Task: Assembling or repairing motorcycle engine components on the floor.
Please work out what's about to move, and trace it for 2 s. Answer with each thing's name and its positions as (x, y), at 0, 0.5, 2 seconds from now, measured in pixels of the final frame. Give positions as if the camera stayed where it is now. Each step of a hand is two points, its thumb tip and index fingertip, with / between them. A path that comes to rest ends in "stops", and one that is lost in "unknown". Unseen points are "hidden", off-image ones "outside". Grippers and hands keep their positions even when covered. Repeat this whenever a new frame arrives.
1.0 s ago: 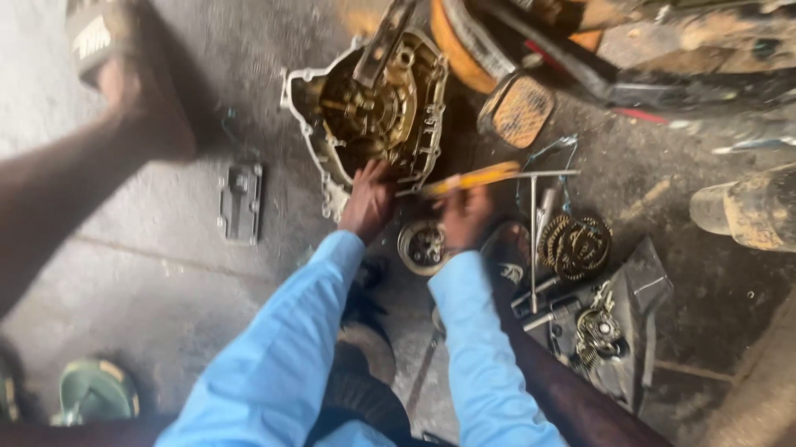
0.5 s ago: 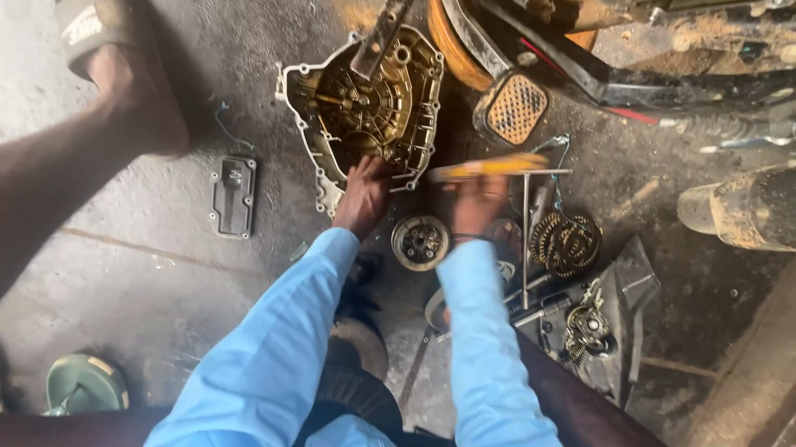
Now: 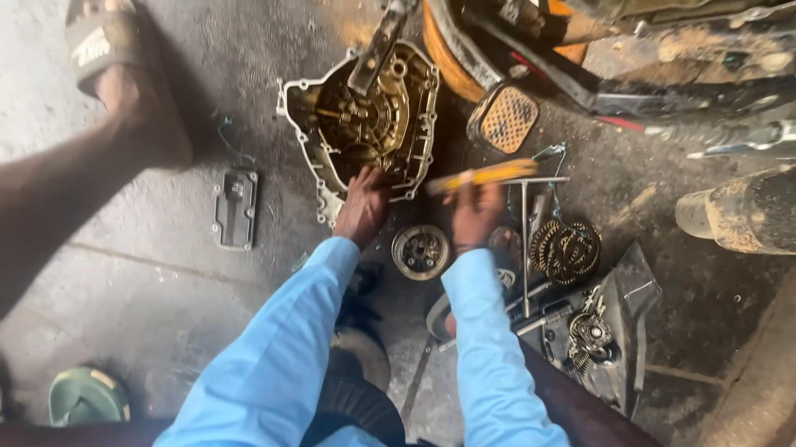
yellow utility knife: (485, 175) (450, 172) (526, 266)
left hand: (380, 197)/(388, 191) (382, 192)/(390, 191) (447, 306)/(436, 268)
right hand: (467, 173)/(465, 172) (433, 179)/(438, 178) (465, 231)/(458, 240)

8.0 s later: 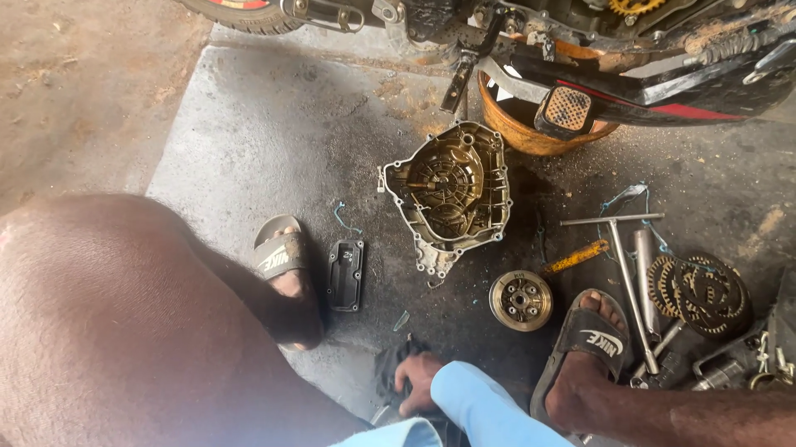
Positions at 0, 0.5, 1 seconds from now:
black rag: (396, 369) (407, 390) (444, 367)
right hand: (408, 404)/(406, 388) (399, 371)/(398, 347) (739, 383)/(700, 302)

